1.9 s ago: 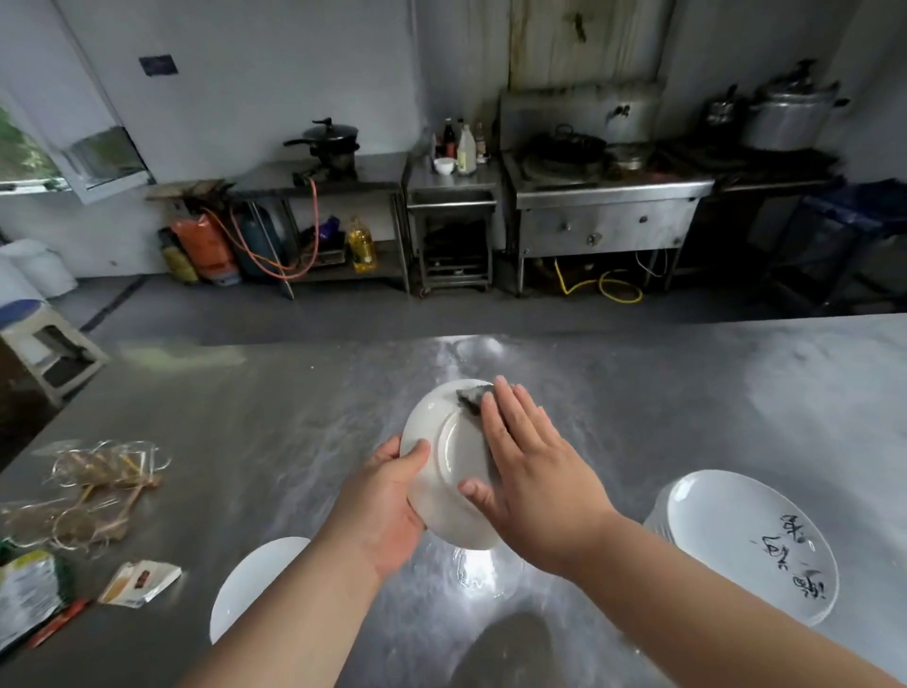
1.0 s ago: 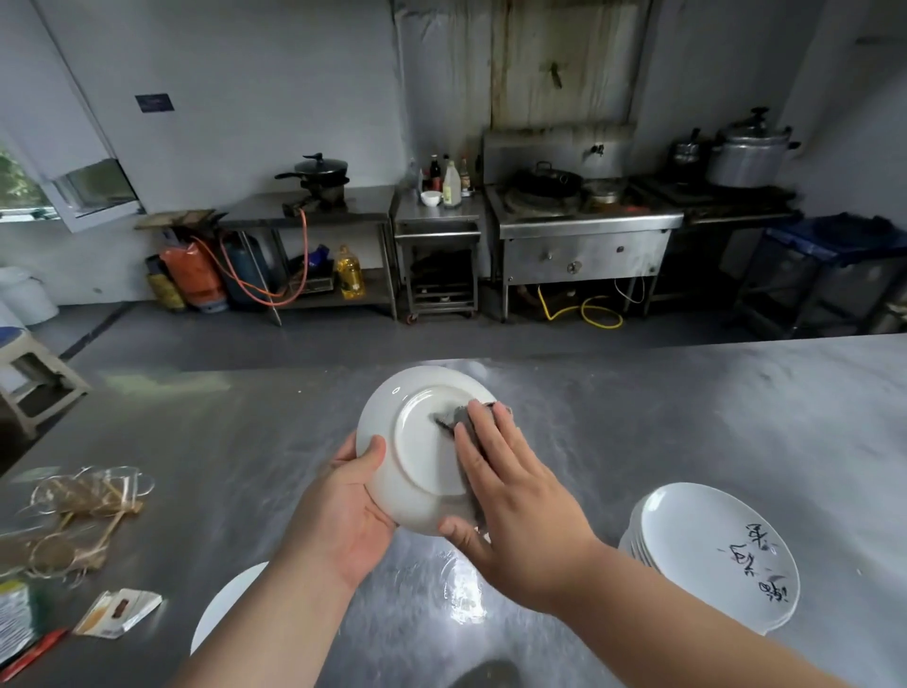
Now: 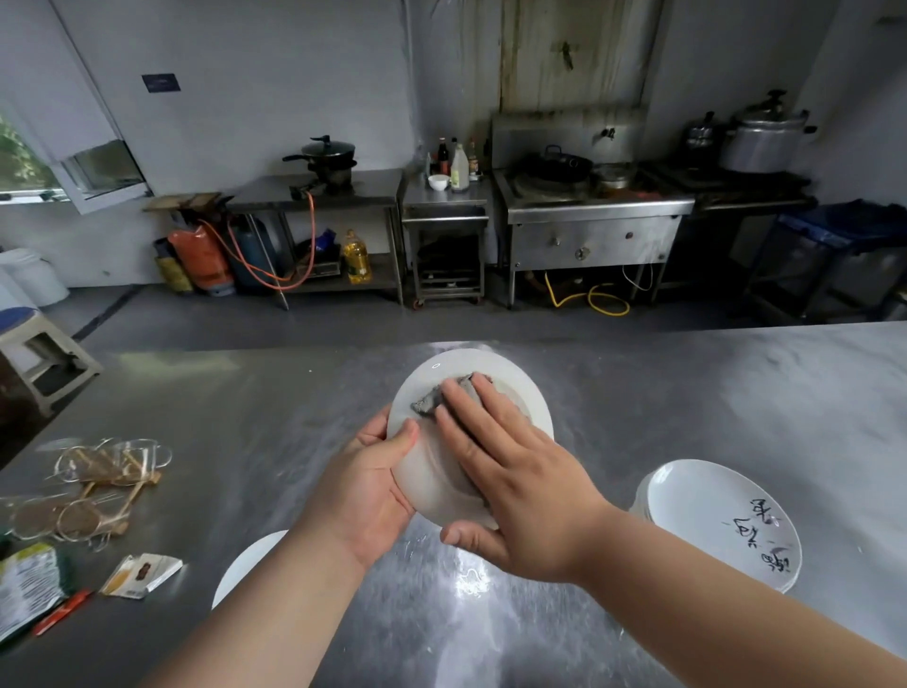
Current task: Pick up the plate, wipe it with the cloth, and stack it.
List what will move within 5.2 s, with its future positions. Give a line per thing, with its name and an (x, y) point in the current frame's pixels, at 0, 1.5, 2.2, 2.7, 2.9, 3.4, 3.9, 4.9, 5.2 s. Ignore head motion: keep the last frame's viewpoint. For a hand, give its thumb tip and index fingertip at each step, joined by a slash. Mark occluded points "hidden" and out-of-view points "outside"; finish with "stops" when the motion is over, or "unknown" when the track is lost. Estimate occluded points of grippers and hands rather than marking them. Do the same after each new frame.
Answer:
white plate with black calligraphy: (469, 437) (469, 438) (474, 394) (460, 405) (477, 421) (477, 407) (462, 402) (460, 418) (456, 422)
gray cloth: (445, 399) (490, 363) (535, 390) (524, 381) (527, 361) (536, 358) (507, 353) (511, 371) (523, 397)
left hand: (414, 423)/(434, 398) (418, 424)/(440, 399) (416, 392)/(438, 367) (418, 390)/(448, 380) (427, 407)/(461, 390) (440, 392)/(463, 387) (419, 397)/(451, 381) (405, 406)/(439, 391) (410, 418)/(439, 397)
right hand: (442, 522)/(448, 404) (484, 415)/(498, 344) (511, 442)/(536, 379) (502, 415)/(512, 356) (512, 370)/(506, 337) (530, 371)/(514, 331) (493, 374)/(503, 326) (497, 389)/(512, 338) (510, 420)/(516, 366)

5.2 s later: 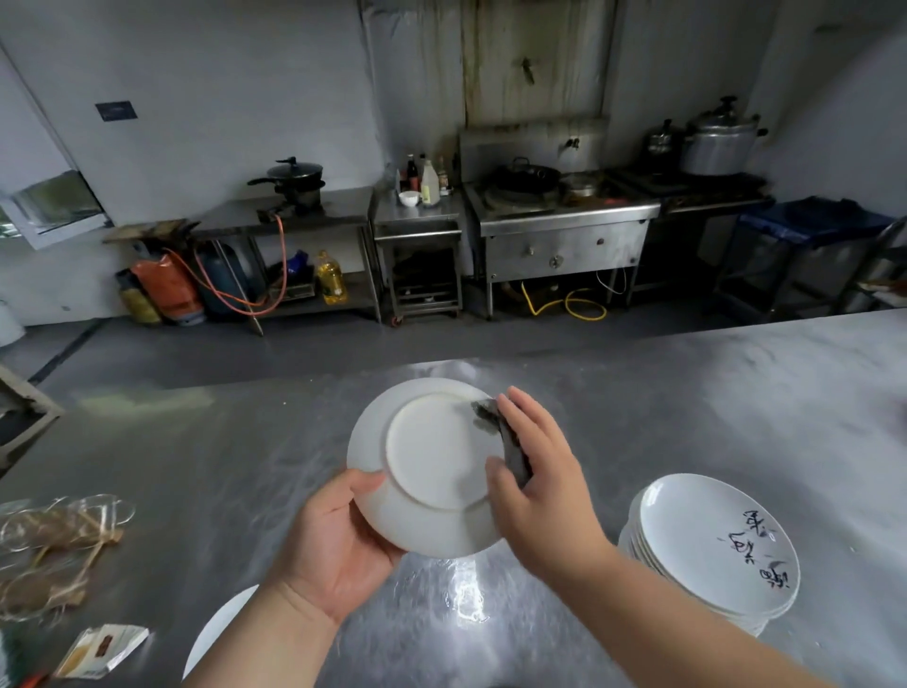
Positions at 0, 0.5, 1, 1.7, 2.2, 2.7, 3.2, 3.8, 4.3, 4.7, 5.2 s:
white plate with black calligraphy: (435, 465) (421, 464) (433, 458) (425, 432) (468, 411) (612, 459) (738, 509) (716, 513) (706, 533) (712, 535) (716, 533)
gray cloth: (505, 433) (472, 438) (504, 425) (485, 401) (502, 417) (737, 527) (888, 574) (855, 575) (815, 590) (786, 542) (479, 569)
left hand: (384, 467)/(415, 438) (367, 448)/(403, 438) (396, 464)/(421, 435) (381, 435)/(407, 415) (433, 412)/(473, 412) (579, 444)/(589, 432) (702, 476)/(696, 481) (672, 495)/(655, 470) (665, 489)/(645, 491) (658, 487)/(625, 481) (352, 587)/(332, 591)
right hand: (492, 459)/(495, 399) (454, 483)/(467, 409) (496, 443)/(506, 394) (478, 430)/(489, 371) (471, 476)/(501, 409) (753, 486)/(728, 465) (835, 514)/(865, 547) (807, 523)/(805, 498) (788, 533)/(796, 529) (769, 499)/(788, 500) (464, 534)/(468, 522)

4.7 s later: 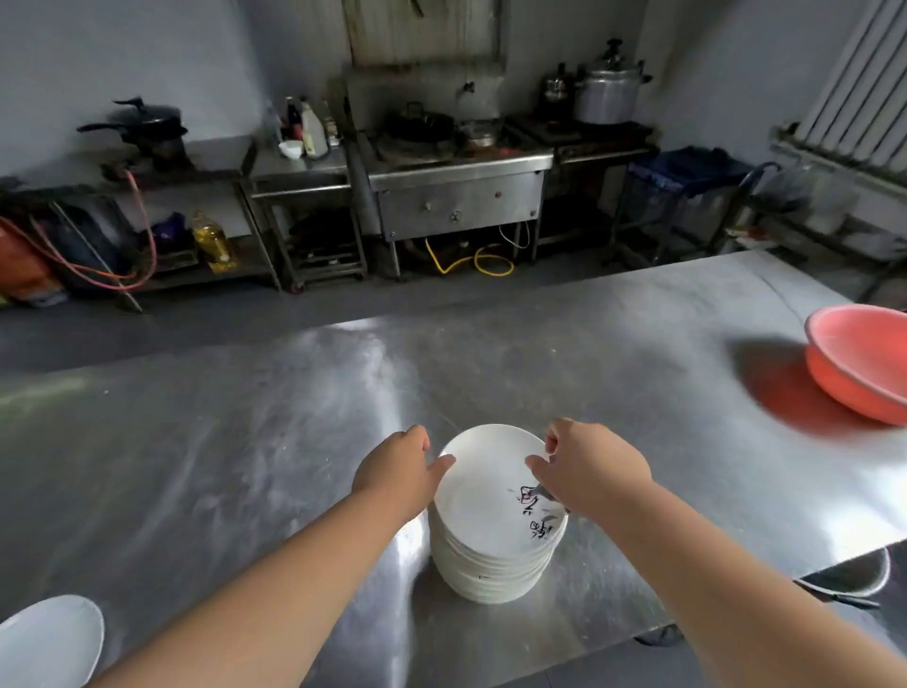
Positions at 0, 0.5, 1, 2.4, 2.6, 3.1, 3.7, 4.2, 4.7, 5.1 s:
white plate with black calligraphy: (43, 653) (43, 653) (58, 675) (330, 612) (327, 609) (333, 611) (334, 608) (327, 612) stops
gray cloth: (547, 492) (243, 562) (77, 660) (350, 617) (347, 594) (286, 610) (281, 605) (293, 573) (300, 567) (326, 581)
left hand: (449, 451)/(422, 448) (98, 603)/(79, 610) outside (247, 626)/(254, 600) (251, 629)/(235, 595) (261, 649)/(238, 592) (265, 647)/(241, 591) stops
right hand: (536, 453)/(555, 452) (224, 528)/(240, 513) (59, 634)/(85, 625) (363, 587)/(358, 609) (353, 555)/(363, 579) (280, 672)/(284, 616) (281, 666)/(273, 612) (289, 634)/(297, 574) (294, 628)/(306, 560) (319, 649)/(332, 594)

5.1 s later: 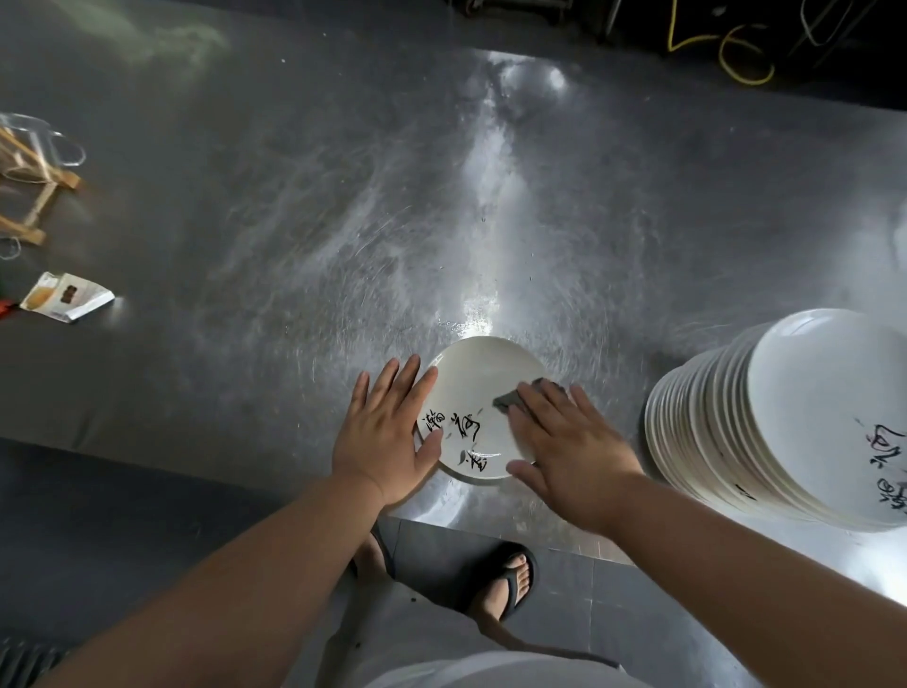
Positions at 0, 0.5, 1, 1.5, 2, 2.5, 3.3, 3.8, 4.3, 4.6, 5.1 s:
white plate with black calligraphy: (483, 409) (481, 410) (480, 406) (476, 403) (477, 387) (475, 389) (476, 437) (483, 413) (475, 387) stops
gray cloth: (522, 397) (500, 366) (492, 346) (495, 346) (498, 337) (523, 370) (509, 404) (511, 415) (491, 423) (497, 412) (558, 431)
left hand: (438, 423)/(427, 366) (436, 425)/(429, 365) (436, 426)/(425, 368) (444, 444)/(425, 404) (445, 441)/(439, 392) (447, 446)/(442, 398) (445, 448)/(446, 409) (447, 446)/(444, 390) (449, 440)/(435, 386) (450, 440)/(436, 386) (411, 351)/(403, 366)
right hand: (510, 463)/(517, 408) (488, 430)/(491, 364) (467, 412)/(483, 343) (469, 406)/(489, 342) (470, 393)/(494, 331) (488, 428)/(514, 369) (503, 470)/(498, 420) (483, 483)/(501, 422) (481, 479)/(486, 416) (479, 462)/(486, 416) (548, 350)/(547, 401)

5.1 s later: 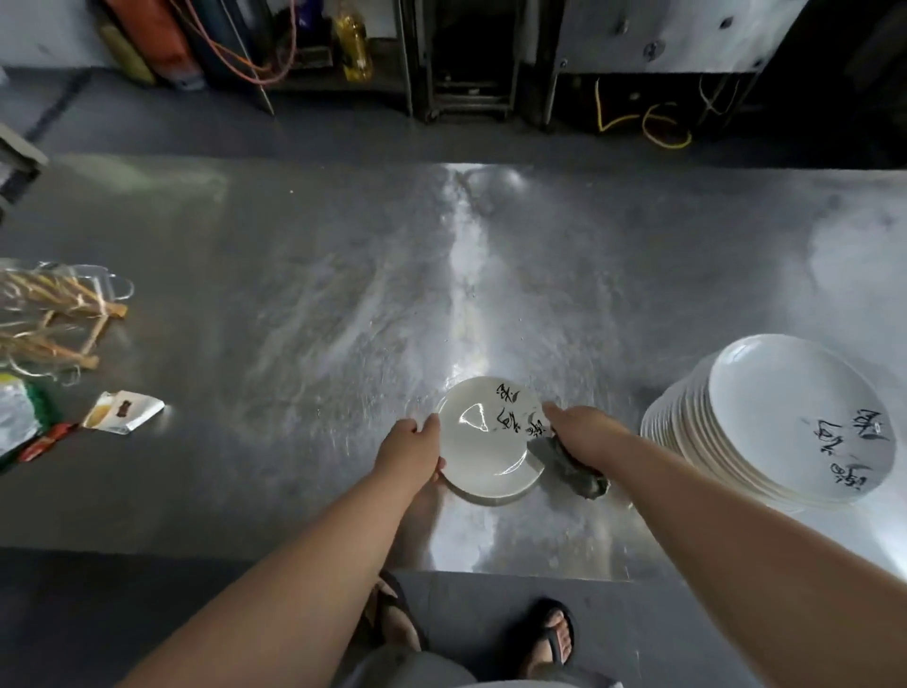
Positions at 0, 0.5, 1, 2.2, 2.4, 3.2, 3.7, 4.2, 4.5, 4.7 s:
white plate with black calligraphy: (490, 437) (479, 416) (472, 397) (479, 359) (460, 311) (456, 304) (463, 295) (497, 352) (498, 346) (484, 305)
gray cloth: (570, 467) (558, 463) (469, 394) (485, 291) (469, 313) (494, 240) (503, 285) (461, 243) (466, 219) (581, 225)
left hand: (434, 415)/(426, 430) (426, 408)/(419, 386) (430, 403)/(435, 384) (422, 352)/(428, 303) (397, 318)/(398, 268) (390, 308)/(392, 251) (397, 305)/(399, 247) (461, 337)/(456, 275) (442, 335)/(458, 273) (419, 315)/(417, 246)
right hand: (548, 399)/(555, 443) (548, 414)/(547, 408) (491, 426)/(464, 382) (460, 397)/(490, 288) (434, 435)/(471, 316) (454, 356)/(504, 240) (462, 386)/(511, 281) (463, 306)/(478, 203) (459, 300)/(482, 189) (550, 279)/(586, 190)

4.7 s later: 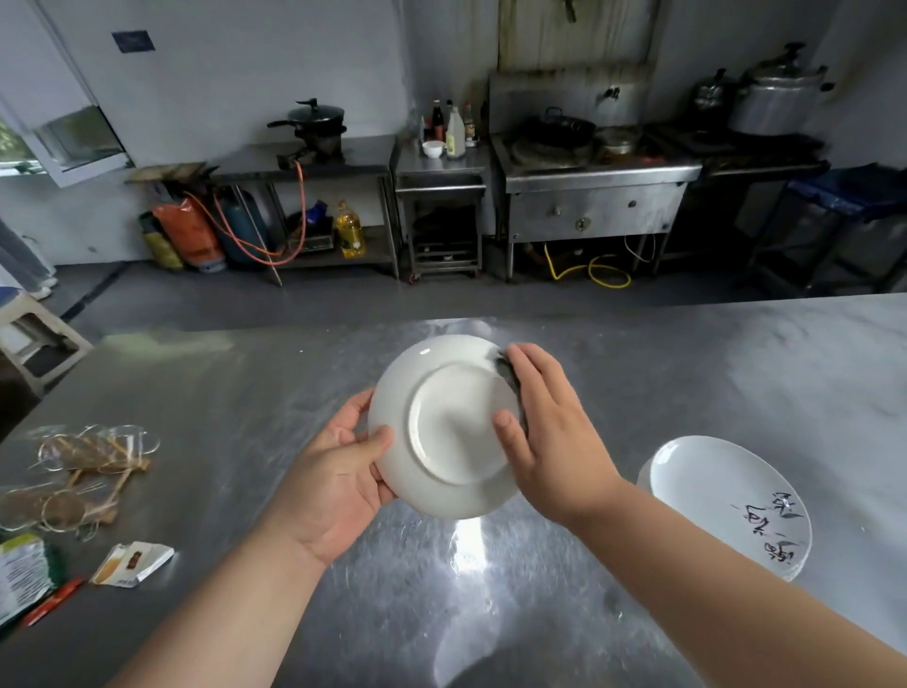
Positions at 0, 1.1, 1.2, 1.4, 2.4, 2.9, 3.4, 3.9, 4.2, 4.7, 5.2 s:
white plate with black calligraphy: (452, 427) (451, 405) (447, 412) (433, 405) (428, 406) (446, 394) (454, 398) (440, 430) (398, 458) (364, 527) (483, 516)
gray cloth: (507, 372) (514, 380) (507, 372) (493, 380) (481, 382) (492, 431) (495, 428) (461, 478) (462, 506) (455, 553) (466, 594)
left hand: (408, 437)/(405, 392) (409, 420)/(414, 380) (398, 402)/(423, 389) (392, 400)/(412, 389) (385, 394)/(426, 390) (421, 396)/(454, 393) (418, 402)/(428, 384) (411, 432)/(416, 423) (370, 459)/(377, 449) (326, 528)/(339, 513) (441, 502)/(422, 533)
right hand: (490, 407)/(510, 349) (512, 384)/(510, 354) (501, 375)/(496, 349) (478, 397)/(490, 349) (459, 423)/(479, 365) (475, 440)/(503, 380) (453, 463)/(505, 391) (418, 506)/(469, 434) (462, 518)/(450, 492) (457, 516)/(447, 536) (549, 491)/(555, 528)

